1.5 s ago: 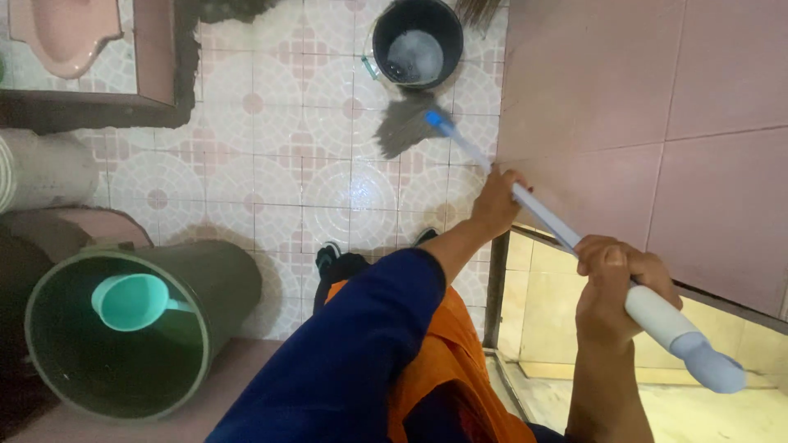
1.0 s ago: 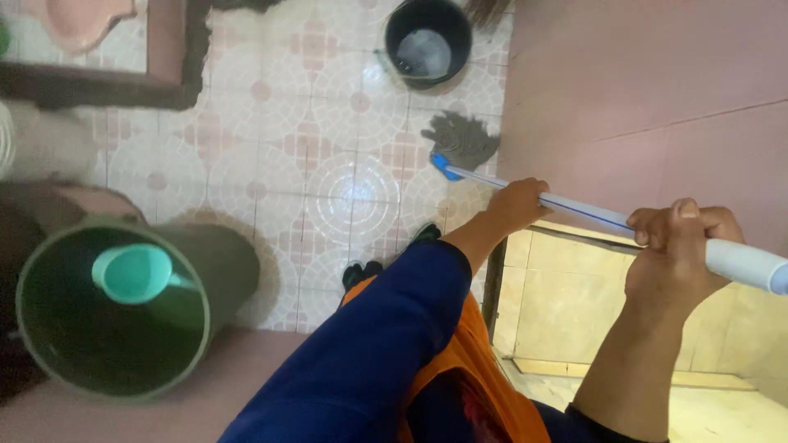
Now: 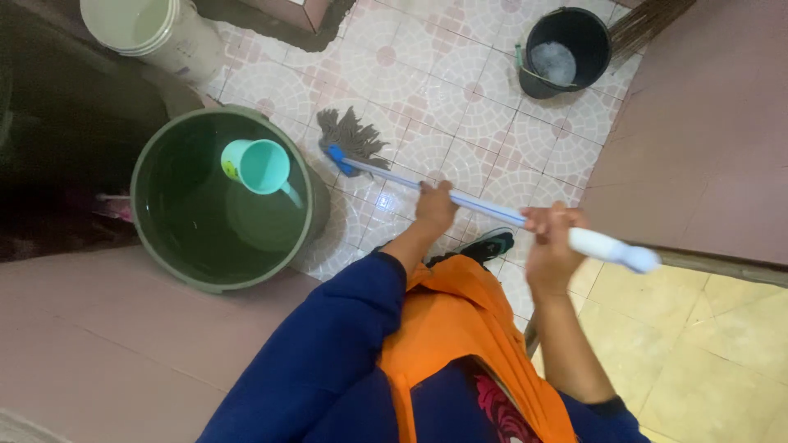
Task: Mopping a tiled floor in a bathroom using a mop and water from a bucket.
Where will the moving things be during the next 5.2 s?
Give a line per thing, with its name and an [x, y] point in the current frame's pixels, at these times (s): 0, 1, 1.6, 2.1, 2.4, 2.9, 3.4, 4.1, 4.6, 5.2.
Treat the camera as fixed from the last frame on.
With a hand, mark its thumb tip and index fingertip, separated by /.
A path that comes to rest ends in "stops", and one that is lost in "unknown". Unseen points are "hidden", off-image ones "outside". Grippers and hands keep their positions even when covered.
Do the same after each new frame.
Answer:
string mop with white and blue handle: [461, 198] [531, 94] outside outside outside outside outside outside outside outside
left hand: [457, 204]/[447, 184] [520, 122]/[530, 107] outside [547, 39]/[549, 24] [521, 24]/[525, 15] outside outside outside outside outside
right hand: [555, 211]/[555, 222] [568, 117]/[567, 130] outside outside outside outside outside outside outside outside

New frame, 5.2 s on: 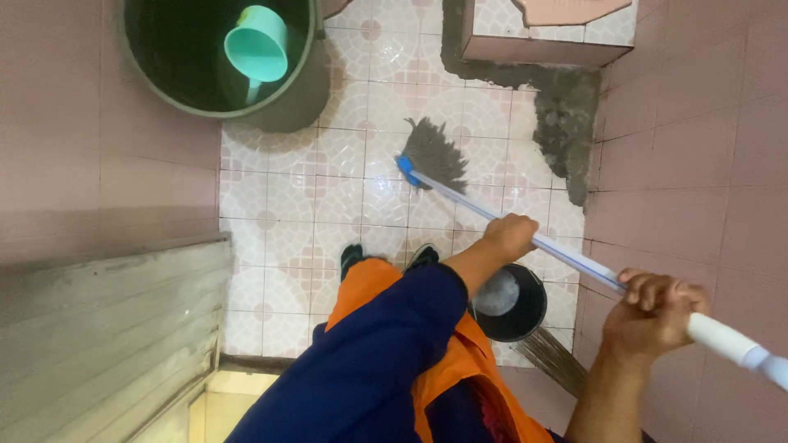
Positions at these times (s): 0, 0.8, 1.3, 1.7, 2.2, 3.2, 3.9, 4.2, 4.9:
string mop with white and blue handle: [544, 242] [362, 208] [283, 242] [207, 231] [246, 175] [185, 201] [207, 157] [222, 223] [285, 300]
left hand: [533, 249]/[529, 238] [381, 204]/[376, 199] [319, 233]/[310, 226] [260, 197]/[250, 204] [280, 160]/[275, 157] [255, 163]/[213, 159] [244, 152]/[232, 141] [257, 209]/[246, 209] [306, 276]/[283, 282]
right hand: [678, 289]/[664, 304] [405, 220]/[417, 239] [292, 254]/[308, 266] [216, 299]/[234, 302] [227, 183]/[246, 188] [148, 264]/[171, 267] [172, 85]/[204, 93] [184, 172]/[210, 168] [280, 305]/[297, 307]

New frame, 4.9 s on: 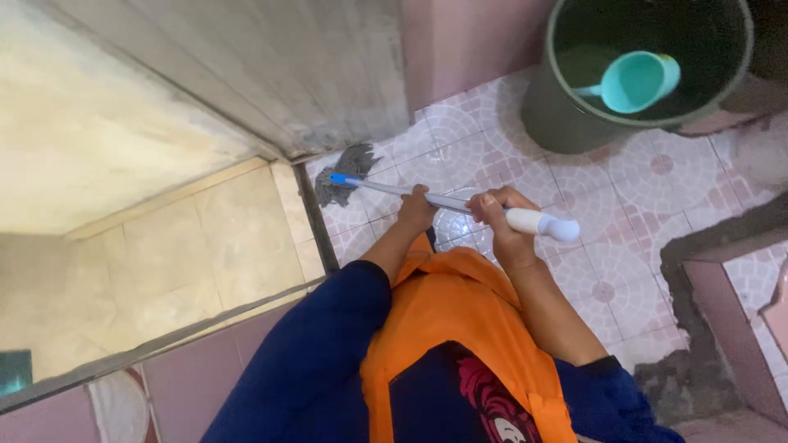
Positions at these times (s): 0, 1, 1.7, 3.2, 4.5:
string mop with white and blue handle: [436, 199] [551, 246] [394, 211] [359, 216] [381, 205]
left hand: [438, 206]/[421, 188] [550, 257]/[552, 243] [401, 217]/[400, 209] [353, 217]/[360, 210] [368, 212]/[373, 201]
right hand: [484, 202]/[484, 216] [615, 266]/[609, 297] [439, 214]/[444, 224] [377, 198]/[372, 204] [398, 191]/[397, 195]

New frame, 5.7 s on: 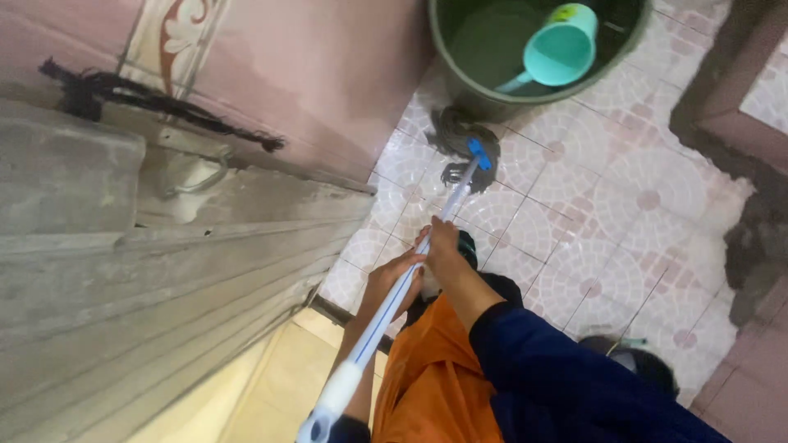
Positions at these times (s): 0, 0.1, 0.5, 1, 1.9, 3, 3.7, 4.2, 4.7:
string mop with white and blue handle: [424, 247] [438, 250] [435, 266] [372, 266] [490, 252] [593, 181] [671, 69] [714, 10] [688, 96]
left hand: [418, 275]/[423, 257] [435, 275]/[440, 257] [419, 289]/[425, 278] [376, 315]/[376, 286] [496, 287]/[507, 276] [609, 213]/[623, 200] [731, 52]/[763, 27] outside [748, 98]/[774, 86]
right hand: [434, 216]/[436, 221] [453, 219]/[449, 226] [455, 242]/[450, 246] [378, 226]/[376, 234] [495, 224]/[488, 229] [579, 166]/[571, 169] [649, 67]/[637, 73] [668, 27]/[665, 36] [652, 93]/[650, 98]

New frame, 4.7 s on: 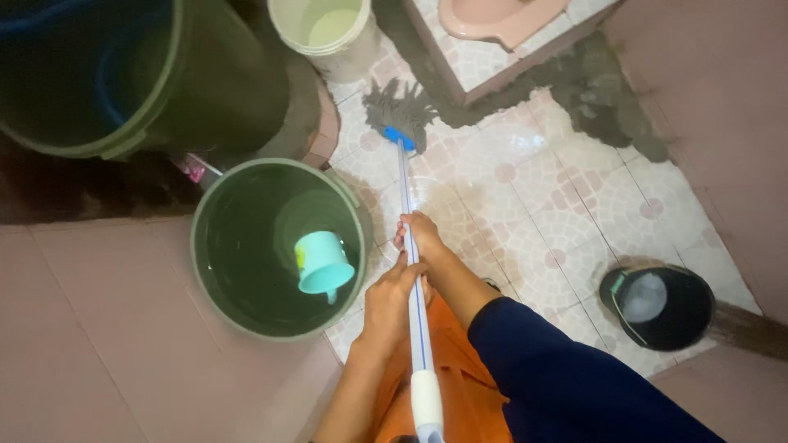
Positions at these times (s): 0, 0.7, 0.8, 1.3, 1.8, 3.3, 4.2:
string mop with white and blue handle: [410, 244] [597, 315] [599, 320] [504, 320] [402, 290] outside outside
left hand: [421, 285]/[422, 266] [638, 373]/[639, 361] [632, 381]/[636, 370] [503, 371]/[517, 360] [413, 366]/[412, 335] outside outside
right hand: [402, 216]/[405, 217] [582, 273]/[577, 275] [589, 282]/[585, 285] [506, 286]/[507, 288] [407, 248]/[403, 259] [571, 434]/[574, 438] [498, 420]/[498, 424]

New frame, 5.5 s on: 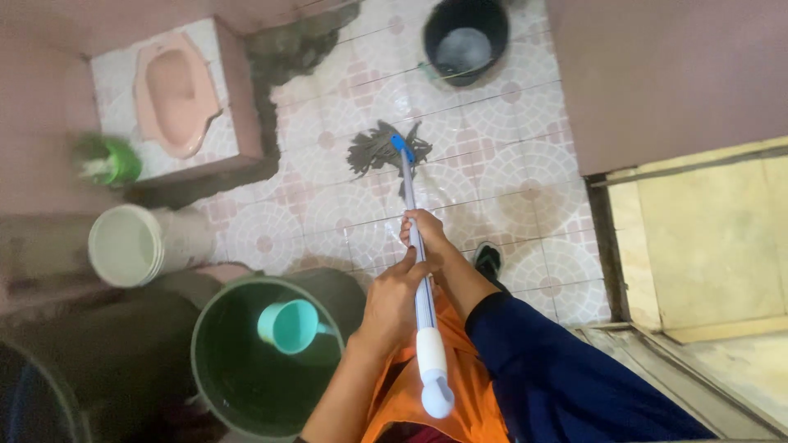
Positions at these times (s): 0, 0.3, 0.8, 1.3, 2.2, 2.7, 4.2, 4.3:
string mop with white and blue handle: [416, 241] [483, 218] [507, 252] [401, 279] [423, 264] [499, 261] [458, 262] [458, 245]
left hand: [432, 290]/[436, 265] [503, 269]/[508, 249] [499, 291]/[513, 280] [382, 333]/[385, 320] [440, 314]/[441, 298] [511, 306]/[520, 297] [449, 299]/[457, 288] [456, 280]/[465, 270]
right hand: [406, 212]/[407, 216] [470, 186]/[472, 193] [511, 220]/[515, 221] [412, 244]/[412, 246] [414, 229]/[415, 235] [498, 224]/[498, 229] [467, 231]/[468, 234] [466, 213]/[468, 216]

